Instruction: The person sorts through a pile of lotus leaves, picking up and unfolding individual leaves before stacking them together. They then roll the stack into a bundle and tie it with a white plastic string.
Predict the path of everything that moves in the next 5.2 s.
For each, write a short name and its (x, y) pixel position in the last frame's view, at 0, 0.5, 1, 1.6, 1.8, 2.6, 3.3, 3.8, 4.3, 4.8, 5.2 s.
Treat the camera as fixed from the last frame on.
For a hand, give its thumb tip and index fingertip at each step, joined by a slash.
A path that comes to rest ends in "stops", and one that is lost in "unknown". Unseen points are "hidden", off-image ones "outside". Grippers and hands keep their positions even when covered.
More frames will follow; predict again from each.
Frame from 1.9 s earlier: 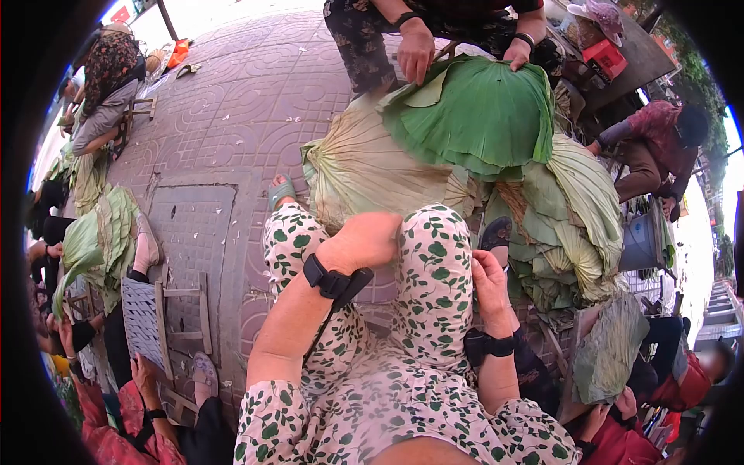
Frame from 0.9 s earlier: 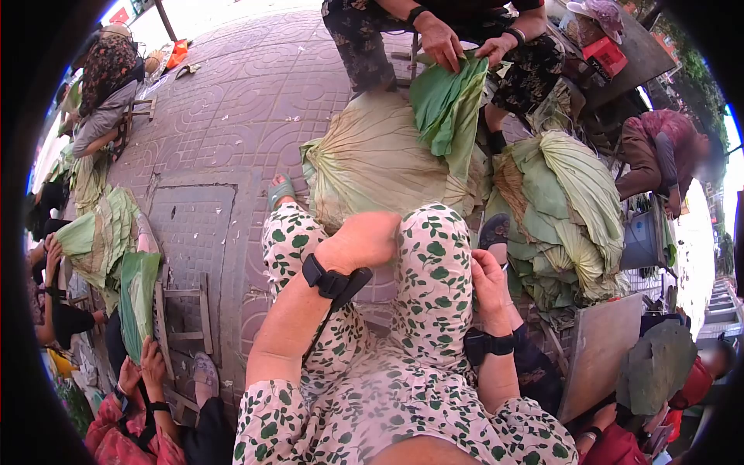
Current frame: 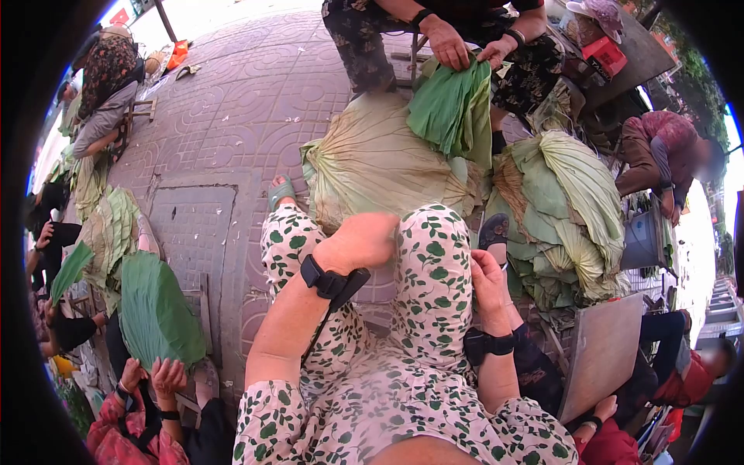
rolled lotus leaf bundle tied with white string: hidden hidden hidden hidden hidden (474, 276) (474, 276) (472, 280) (517, 239) (479, 243) (483, 245)
left hand: (389, 241)/(392, 229) (388, 241)/(393, 230) (389, 242)/(393, 228) (391, 242)/(396, 224) (394, 244)/(397, 232) (389, 244)/(394, 230) (388, 240)/(391, 227) (385, 242)/(391, 229) (385, 244)/(387, 228) (390, 243)/(393, 222) (413, 217)/(414, 208)
right hand: (470, 259)/(466, 253) (469, 260)/(466, 253) (469, 260)/(466, 253) (474, 264)/(471, 258) (471, 263)/(468, 257) (466, 267)/(461, 260) (451, 292)/(469, 278) (463, 296)/(469, 284) (523, 258)/(513, 230) (498, 251)/(483, 231) (500, 255)/(492, 236)

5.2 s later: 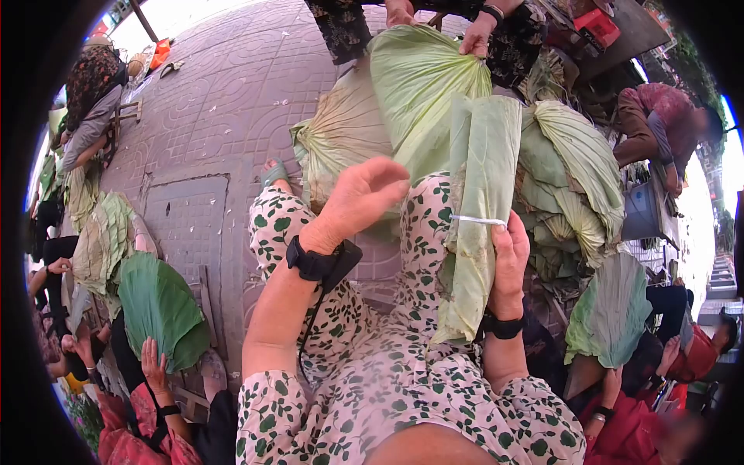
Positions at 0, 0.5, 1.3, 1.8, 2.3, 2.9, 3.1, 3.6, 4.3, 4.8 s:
rolled lotus leaf bundle tied with white string: (480, 212) (422, 225) (415, 199) (426, 197) (422, 197) (417, 198) (415, 199) (414, 201) stops
left hand: (405, 187)/(406, 178) (419, 204)/(432, 183) (397, 163)/(397, 164) (400, 163)/(401, 169) (337, 130)/(361, 169) (328, 134)/(352, 166) (326, 132)/(357, 160) (405, 185)/(404, 184) (401, 211)/(397, 199) (399, 205)/(395, 200)
right hand: (500, 223)/(490, 204) (435, 241)/(408, 232) (418, 252)/(407, 220) (419, 246)/(416, 215) stops

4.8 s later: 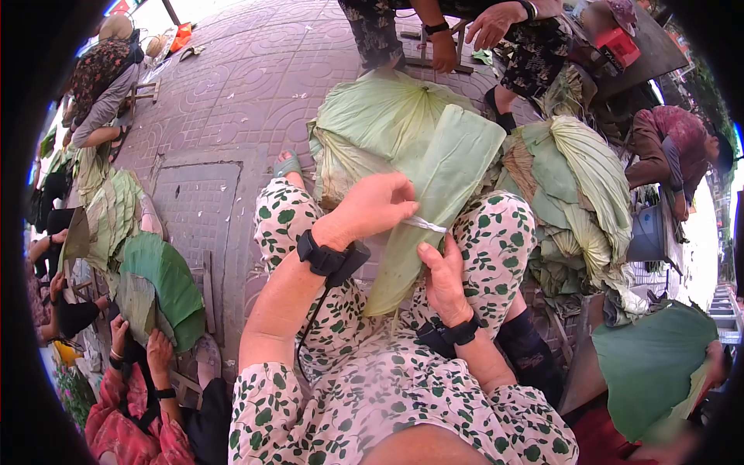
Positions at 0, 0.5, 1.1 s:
left hand: (412, 207)/(408, 202) (414, 216)/(408, 209) (413, 222)/(408, 214)

